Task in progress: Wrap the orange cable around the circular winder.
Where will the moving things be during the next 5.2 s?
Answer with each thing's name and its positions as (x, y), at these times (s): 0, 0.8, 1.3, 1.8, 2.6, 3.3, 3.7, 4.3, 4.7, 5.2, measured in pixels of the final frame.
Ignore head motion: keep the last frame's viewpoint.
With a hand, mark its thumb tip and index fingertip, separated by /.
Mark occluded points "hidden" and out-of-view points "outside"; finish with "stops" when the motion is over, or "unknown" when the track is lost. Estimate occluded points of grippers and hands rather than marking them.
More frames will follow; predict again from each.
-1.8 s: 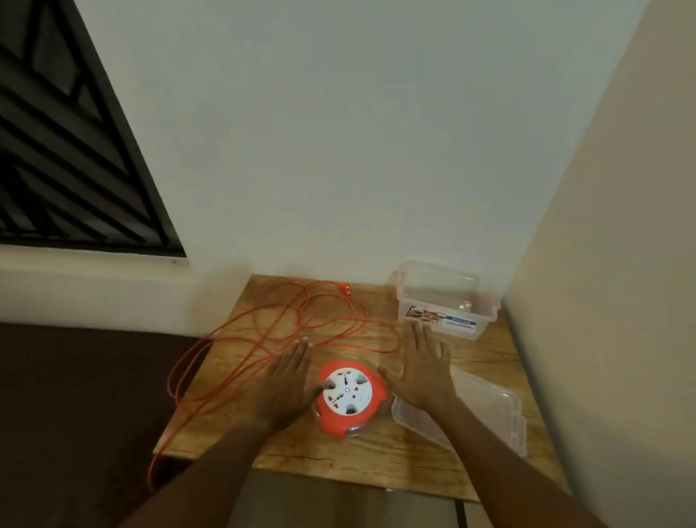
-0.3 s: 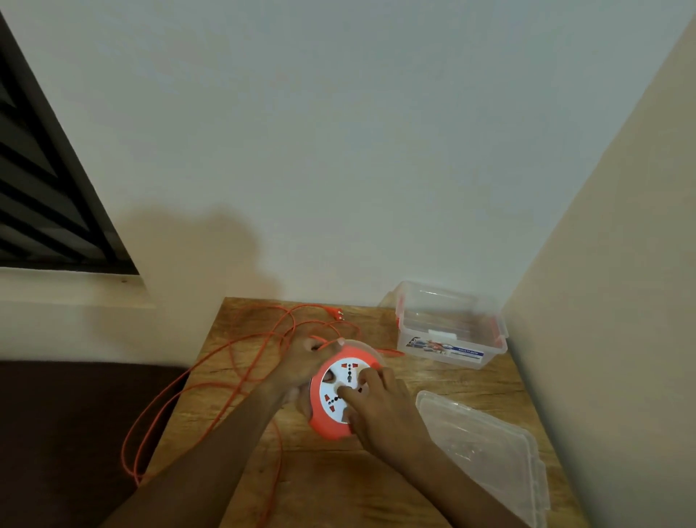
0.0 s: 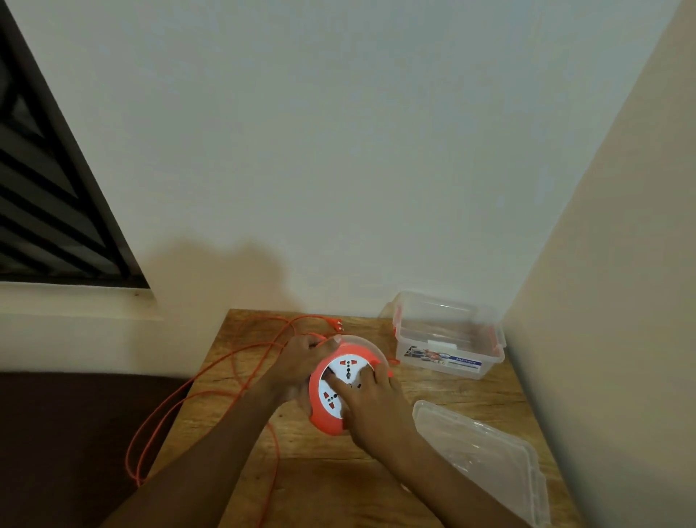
orange and white circular cable reel: (346, 384) (350, 364) (363, 363) (349, 363) (334, 357) (337, 321) (336, 346) (341, 333) (346, 334) (352, 332)
orange cable with plug: (234, 379) (228, 385) (228, 393) (220, 389) (254, 399) (258, 410) stops
left hand: (337, 336)/(338, 358) (335, 323)/(340, 333) (350, 326)/(347, 345) (339, 316)/(340, 340) (341, 308)/(342, 323) (328, 277)/(329, 294) (338, 297)/(339, 313) (345, 285)/(344, 297) (349, 288)/(348, 300) (344, 283)/(344, 302)
right hand: (340, 414)/(329, 365) (340, 390)/(336, 342) (350, 365)/(374, 348) (363, 399)/(343, 379) (352, 370)/(320, 356) (343, 334)/(342, 302) (361, 362)/(341, 361) (350, 345)/(318, 334) (359, 353)/(329, 323) (337, 344)/(364, 305)

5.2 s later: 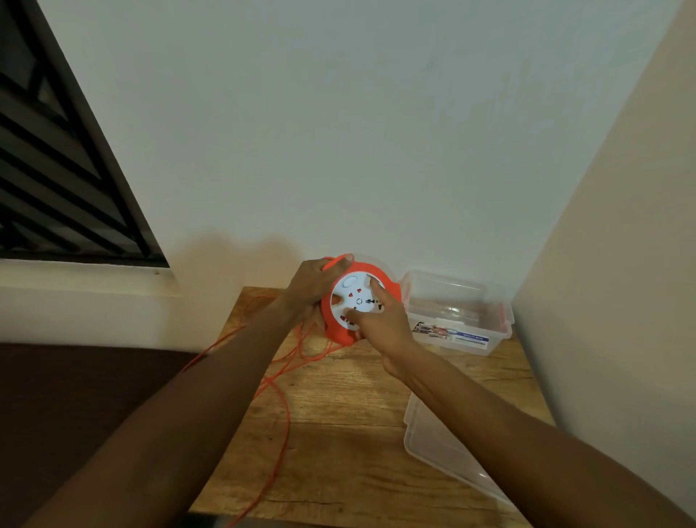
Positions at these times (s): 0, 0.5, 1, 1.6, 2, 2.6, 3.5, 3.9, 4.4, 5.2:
orange and white circular cable reel: (359, 302) (344, 302) (339, 305) (359, 280) (350, 288) (347, 302) (342, 286) (355, 281) (355, 297) (358, 299)
left hand: (352, 256)/(352, 275) (345, 255)/(346, 273) (349, 256)/(348, 276) (350, 237)/(352, 256) (347, 242)/(351, 261) (355, 256)/(352, 275) (346, 238)/(345, 257) (352, 234)/(353, 250) (365, 247)/(365, 265) (369, 249)/(368, 264)
right hand: (344, 313)/(371, 278) (364, 318)/(341, 315) (366, 324)/(338, 320) (342, 285)/(359, 249) (378, 307)/(354, 303) (385, 311)/(370, 310) (376, 302)/(362, 295) (355, 314)/(338, 294) (368, 309)/(339, 303) (374, 310)/(355, 312)

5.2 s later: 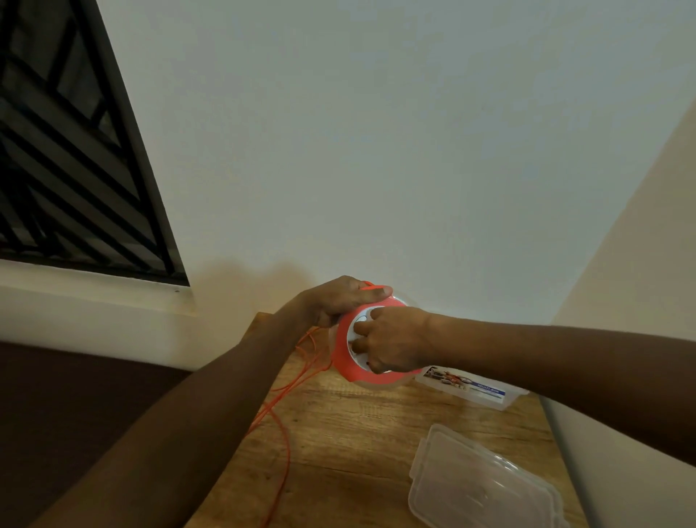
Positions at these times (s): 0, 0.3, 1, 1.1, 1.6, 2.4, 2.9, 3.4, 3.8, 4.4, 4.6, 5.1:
orange and white circular cable reel: (371, 339) (359, 343) (343, 330) (350, 325) (371, 319) (371, 319) (382, 310) (377, 321) (373, 309) (372, 318) stops
orange cable with plug: (271, 406) (269, 407) (268, 402) (268, 402) (288, 383) (284, 383) (304, 374) (294, 391) (277, 434) (207, 341) (282, 432) (302, 345)
left hand: (386, 289)/(383, 303) (381, 297)/(374, 310) (376, 288)/(366, 298) (369, 279)/(367, 292) (364, 276)/(368, 292) (365, 274)/(371, 288) (368, 268)/(374, 284) (374, 273)/(379, 288) (366, 263)/(371, 273) (366, 270)/(368, 289) (364, 272)/(368, 291) (372, 272)/(375, 289)
right hand: (386, 352)/(367, 352) (396, 353)/(367, 346) (363, 353)/(325, 340) (362, 342)/(329, 316) (390, 347)/(365, 308) (380, 334)/(351, 304) (367, 323)/(382, 293) (401, 344)/(375, 336) (387, 334)/(353, 297) (373, 309)/(384, 289) (369, 320)/(385, 293) (401, 347)/(370, 334)

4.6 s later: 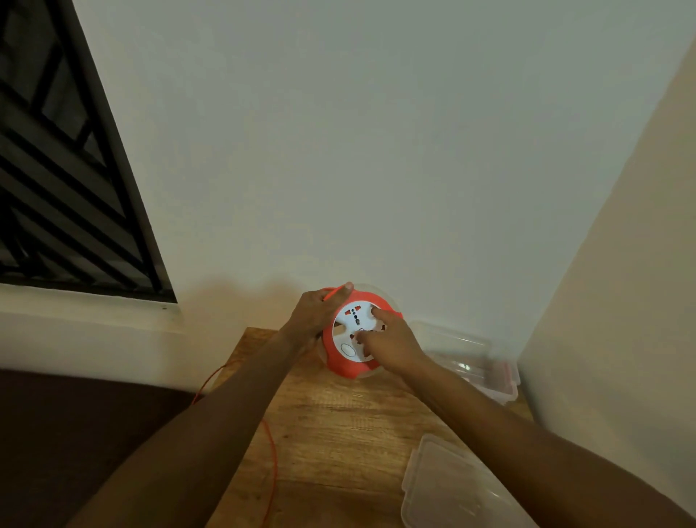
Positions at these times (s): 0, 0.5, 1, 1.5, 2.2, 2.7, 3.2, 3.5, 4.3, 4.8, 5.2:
orange and white circular cable reel: (360, 331) (358, 334) (353, 318) (368, 290) (362, 311) (372, 292) (379, 299) (379, 307) (376, 298) (376, 304) (368, 298)
orange cable with plug: (272, 449) (290, 359) (282, 375) (232, 326) (236, 336) (236, 336) (254, 335) (266, 329) (246, 322) (265, 312) (257, 310)
left hand: (350, 285)/(355, 303) (358, 285)/(362, 301) (361, 267)/(363, 276) (344, 250)/(352, 258) (358, 262)/(362, 273) (357, 248)/(358, 255) (358, 258)/(362, 266) (369, 261)/(373, 273) (359, 251)/(366, 268) (371, 253)/(377, 269) (358, 249)/(365, 261)
right hand: (356, 332)/(372, 305) (388, 358)/(358, 346) (370, 346)/(335, 323) (358, 282)/(376, 267) (385, 339)/(353, 321) (377, 322)/(356, 276) (379, 312)/(391, 283) (397, 339)/(374, 324) (377, 295)/(386, 268) (401, 334)/(367, 312) (394, 323)/(351, 291)

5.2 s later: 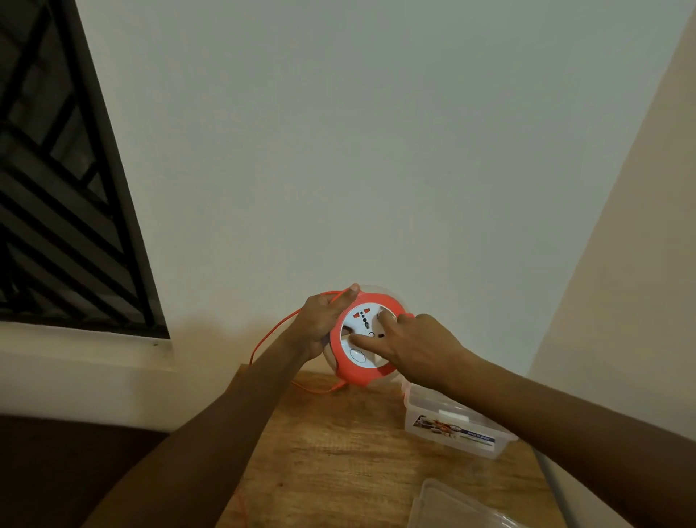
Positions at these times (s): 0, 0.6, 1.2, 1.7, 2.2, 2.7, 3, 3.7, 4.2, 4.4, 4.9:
orange and white circular cable reel: (367, 336) (373, 320) (380, 340) (382, 326) (377, 341) (384, 341) (380, 321) (370, 340) (362, 346) (349, 344) (365, 316)
orange cable with plug: (256, 351) (254, 349) (305, 319) (275, 351) (276, 349) (312, 314) (273, 342) (267, 346) (267, 341) (265, 333) (273, 337)
left hand: (356, 288)/(362, 299) (351, 278)/(358, 286) (372, 290)/(374, 300) (362, 282)/(369, 293) (368, 291)/(373, 305) (379, 288)/(384, 301) (361, 274)/(367, 282) (361, 290)/(365, 302) (366, 297)/(366, 305) (369, 294)/(363, 298) (341, 273)/(348, 283)
right hand: (392, 362)/(350, 330) (363, 310)/(380, 288) (408, 366)/(375, 348) (381, 328)/(368, 295) (408, 376)/(385, 357) (405, 367)/(360, 338) (368, 338)/(365, 291) (398, 361)/(368, 345) (389, 373)/(352, 352) (378, 369)/(342, 350) (353, 333)/(341, 305)

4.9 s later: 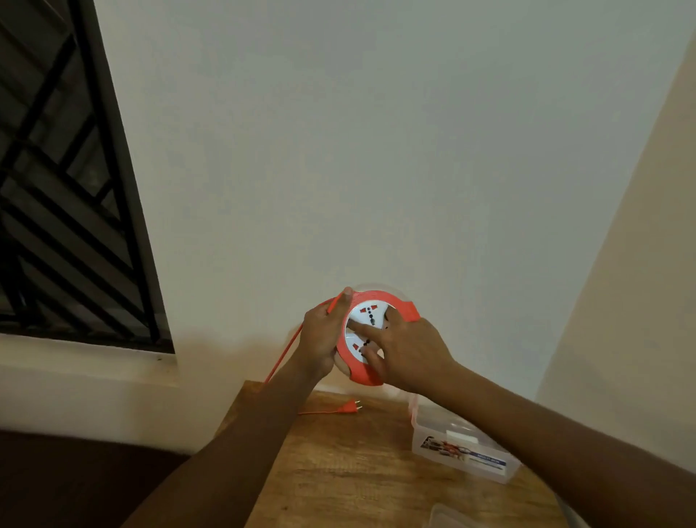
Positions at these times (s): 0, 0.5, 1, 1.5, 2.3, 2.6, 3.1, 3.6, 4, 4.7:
orange and white circular cable reel: (374, 334) (376, 361) (366, 369) (356, 366) (345, 359) (360, 375) (361, 372) (357, 348) (361, 374) (376, 334)
orange cable with plug: (283, 355) (280, 381) (295, 354) (278, 369) (226, 376) (237, 374) (260, 368) (268, 351) (280, 343) (278, 366)
left hand: (350, 290)/(357, 300) (354, 314)/(357, 323) (358, 315)/(361, 329) (341, 317)/(349, 329) (328, 315)/(330, 332) (352, 321)/(356, 333) (347, 318)/(354, 337) (330, 306)/(338, 322) (355, 320)/(357, 333) (345, 294)/(350, 301)
right hand: (363, 351)/(350, 322) (358, 355)/(370, 329) (396, 395)/(359, 375) (371, 386)/(332, 358) (360, 386)/(347, 376) (380, 404)/(343, 385) (384, 400)/(342, 367) (352, 358)/(367, 323) (392, 395)/(363, 389) (364, 347)/(355, 311)

